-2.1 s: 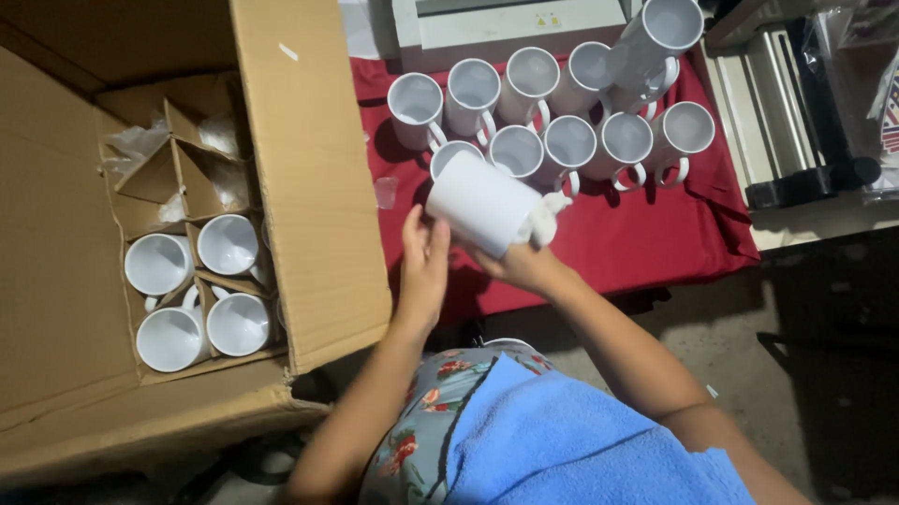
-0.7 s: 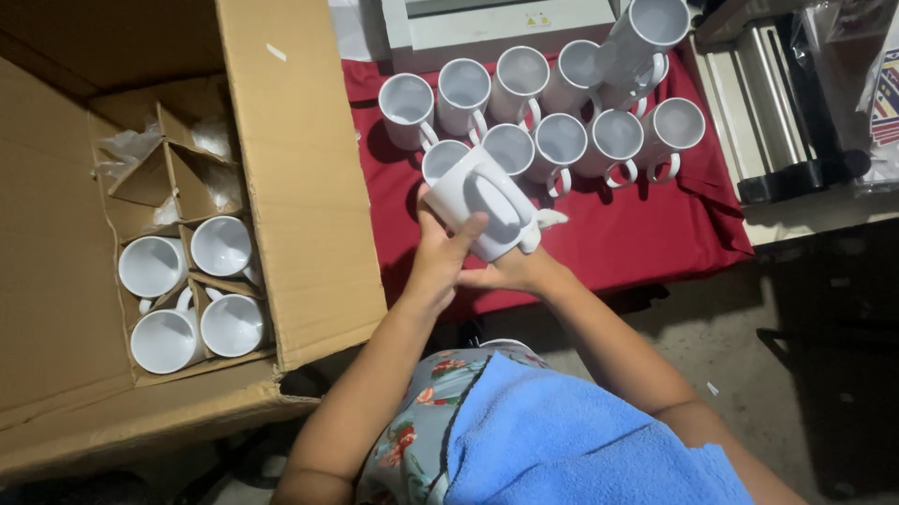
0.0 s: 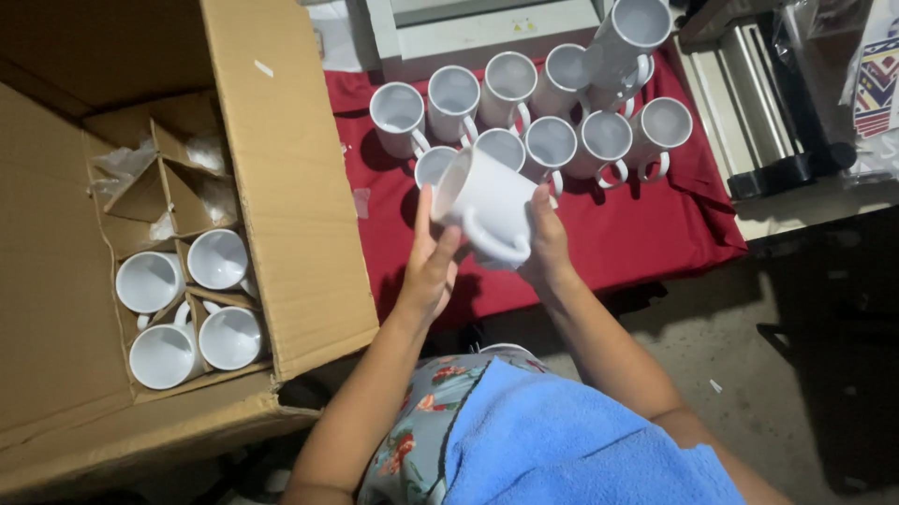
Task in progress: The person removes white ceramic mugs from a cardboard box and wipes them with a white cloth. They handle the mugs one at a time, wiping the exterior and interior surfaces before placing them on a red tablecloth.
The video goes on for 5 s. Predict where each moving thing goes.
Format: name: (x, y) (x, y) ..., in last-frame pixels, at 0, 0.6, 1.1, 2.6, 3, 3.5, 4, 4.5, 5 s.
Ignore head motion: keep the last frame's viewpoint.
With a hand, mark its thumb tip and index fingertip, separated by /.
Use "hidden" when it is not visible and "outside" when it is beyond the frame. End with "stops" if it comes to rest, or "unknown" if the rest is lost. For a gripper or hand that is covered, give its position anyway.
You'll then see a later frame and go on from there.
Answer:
white ceramic mug: (486, 205) (466, 220) (447, 211) (463, 218) (493, 280) (529, 240) (549, 63) (545, 53) (538, 21)
white cloth: (503, 258) (545, 151) (520, 240) (488, 246) stops
left hand: (455, 231)/(431, 182) (415, 221)/(475, 224) (408, 217)/(465, 216) (398, 228)/(471, 222) (426, 255)/(472, 212) (509, 282)/(465, 200) (457, 273)/(442, 234) (450, 278)/(433, 243) (447, 310)/(431, 269)
right hand: (553, 186)/(499, 180) (616, 135)/(570, 130) (488, 217)/(490, 206) (553, 208)/(545, 215) (576, 253)/(578, 275) (563, 249)/(540, 251) (576, 64)/(577, 86) (576, 49)/(579, 71) (606, 37)/(613, 37)

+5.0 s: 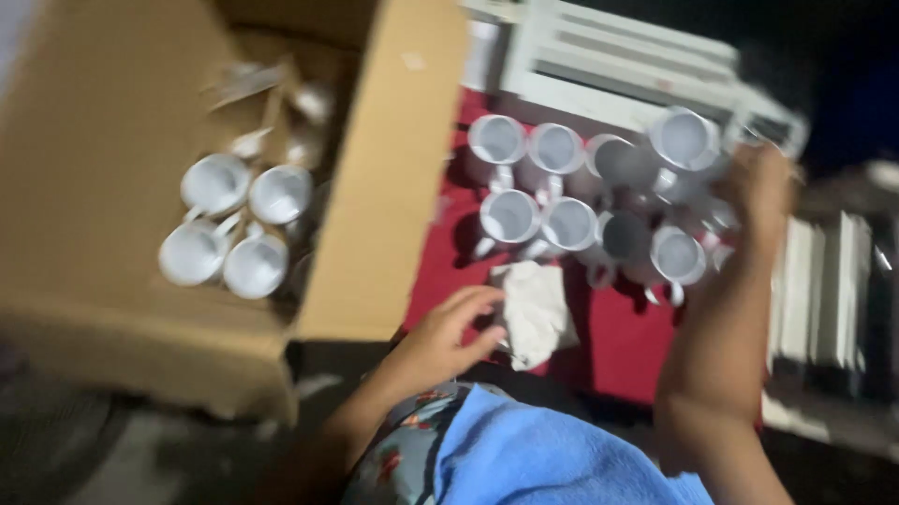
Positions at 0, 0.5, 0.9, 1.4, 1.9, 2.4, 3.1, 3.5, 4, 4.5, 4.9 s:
white ceramic mug: (215, 185) (215, 185) (215, 185) (284, 169) (260, 150) (228, 66) (461, 262) (500, 283) (500, 282) (488, 251) (504, 252)
white cloth: (534, 311) (534, 311) (534, 311) (534, 311) (534, 311) (534, 311) (534, 311) (534, 311) (534, 311) (552, 301) (565, 277)
left hand: (500, 337)/(502, 294) (348, 147)/(350, 105) (305, 106)/(306, 96) (297, 149)/(299, 147) (275, 108)/(282, 106) (204, 23)/(219, 4) (446, 237)/(461, 215) (481, 261)/(487, 244) (448, 241)/(505, 258) (438, 228)/(494, 227) (464, 234)/(511, 239)
right hand: (730, 168)/(736, 170) (603, 90)/(573, 83) (346, 29)/(354, 24) (362, 46)/(389, 39) (394, 38)/(388, 37) (492, 105)/(498, 120) (503, 241)/(492, 228) (522, 293)/(507, 236) (532, 304)/(524, 243) (543, 302)/(547, 300) (561, 331)/(570, 304)

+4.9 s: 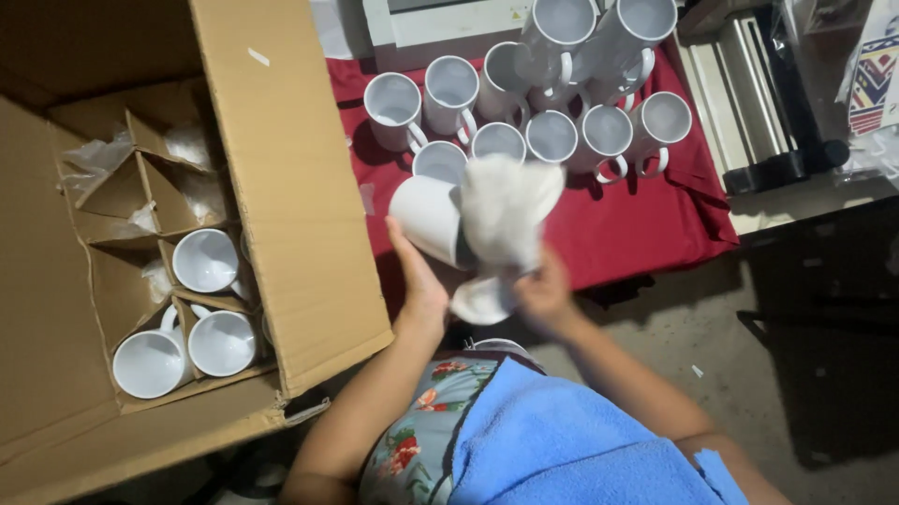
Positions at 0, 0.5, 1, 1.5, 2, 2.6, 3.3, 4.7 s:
white ceramic mug: (433, 222) (477, 230) (486, 224) (487, 218) (490, 210) (495, 217) (476, 221) (461, 198)
white cloth: (503, 217) (492, 302) (517, 274) (556, 242) (552, 241) (532, 261) (528, 178) (501, 249)
left hand: (386, 221)/(437, 202) (422, 228)/(453, 192) (455, 220)/(445, 192) (463, 220)/(439, 189) (424, 216)/(446, 189) (449, 236)/(436, 192) (456, 236)/(456, 220) (434, 225)/(419, 200)
right hand: (522, 271)/(520, 240) (498, 257)/(478, 225) (492, 281)/(476, 219) (479, 295)/(471, 240) (496, 270)/(471, 223) (542, 176)/(511, 193) (531, 206)/(519, 201) (522, 191)/(502, 197)

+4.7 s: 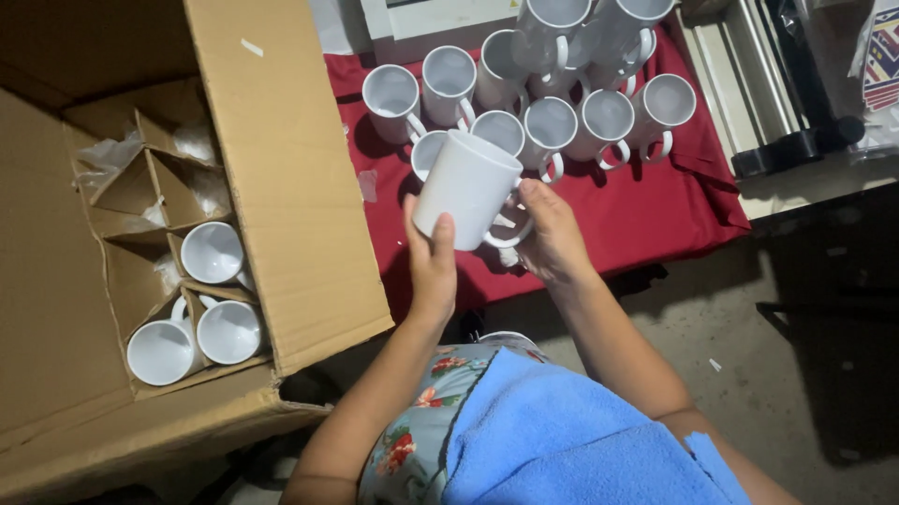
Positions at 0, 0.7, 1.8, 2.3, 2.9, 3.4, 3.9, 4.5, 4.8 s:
left hand: (440, 219)/(424, 194) (465, 223)/(460, 205) (478, 226)/(460, 210) (477, 226)/(457, 212) (463, 222)/(456, 210) (453, 216)/(448, 209) stops
right hand: (528, 182)/(508, 189) (533, 190)/(511, 194) (529, 193)/(506, 190) (527, 193)/(501, 184) (523, 196)/(505, 173) (518, 199)/(507, 176) (514, 205)/(503, 184) stops

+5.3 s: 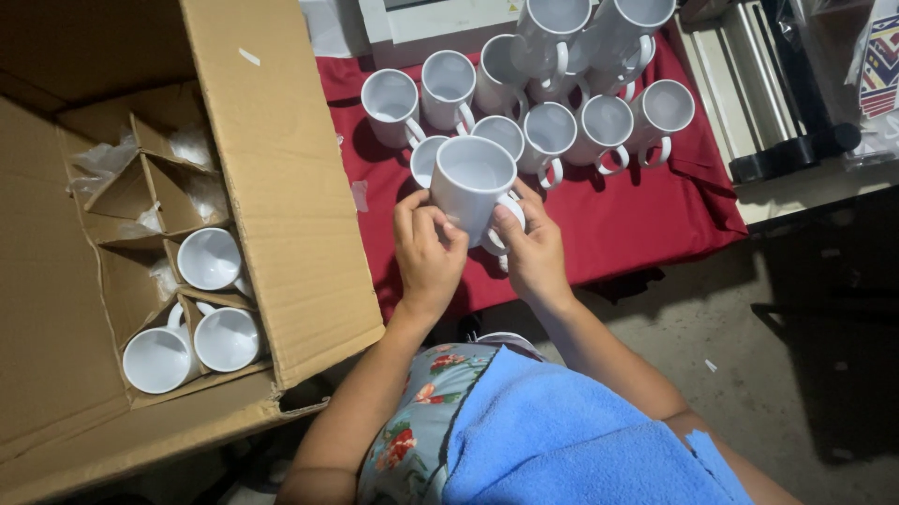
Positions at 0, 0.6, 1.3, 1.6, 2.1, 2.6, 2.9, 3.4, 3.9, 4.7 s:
white ceramic mug: (471, 188) (472, 187) (474, 190) (475, 192) (486, 198) (479, 31) (481, 24) (481, 22) stops
left hand: (448, 224)/(438, 218) (447, 221)/(438, 213) (453, 226)/(440, 217) (457, 227)/(452, 221) (452, 242)/(446, 240) (443, 255)/(431, 254) (439, 246)/(438, 236) (460, 219)/(446, 222) (442, 236)/(426, 226) (43, 150)/(48, 145)
right hand: (505, 210)/(494, 191) (498, 217)/(491, 212) (511, 209)/(496, 199) (511, 211)/(504, 188) (519, 210)/(515, 189) (498, 62)/(494, 72) (498, 47)/(493, 60) (494, 52)/(508, 25) (511, 75)/(530, 34) (89, 147)/(71, 130)

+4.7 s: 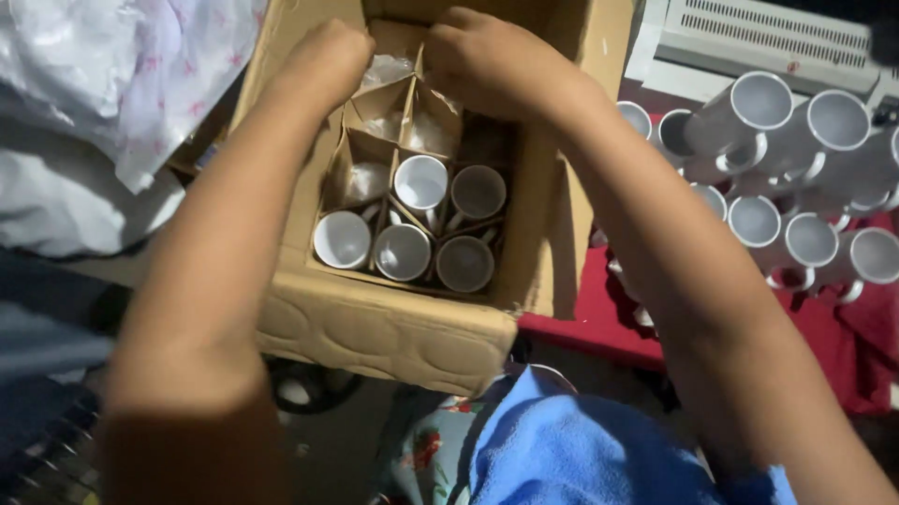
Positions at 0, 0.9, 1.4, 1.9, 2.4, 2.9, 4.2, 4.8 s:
white ceramic mug: (420, 182) (408, 188) (424, 191) (430, 180) (472, 38) (538, 50) (624, 235) (629, 234)
white cloth: (629, 292) (629, 292) (629, 292) (629, 292) (629, 292) (629, 292) (644, 250) (673, 215)
left hand: (359, 58)/(361, 56) (400, 121)/(408, 117) (411, 136)/(412, 129) (427, 139)/(415, 129) (458, 42)/(433, 34) (492, 51)/(490, 33) (553, 234)/(560, 226) (582, 251)/(583, 236)
right hand: (440, 78)/(434, 60) (444, 235)/(414, 169) (454, 229)/(424, 170) (458, 200)/(439, 140) (480, 85)/(498, 19) (530, 34)/(562, 2) (634, 280)/(623, 273) (610, 258)/(615, 231)

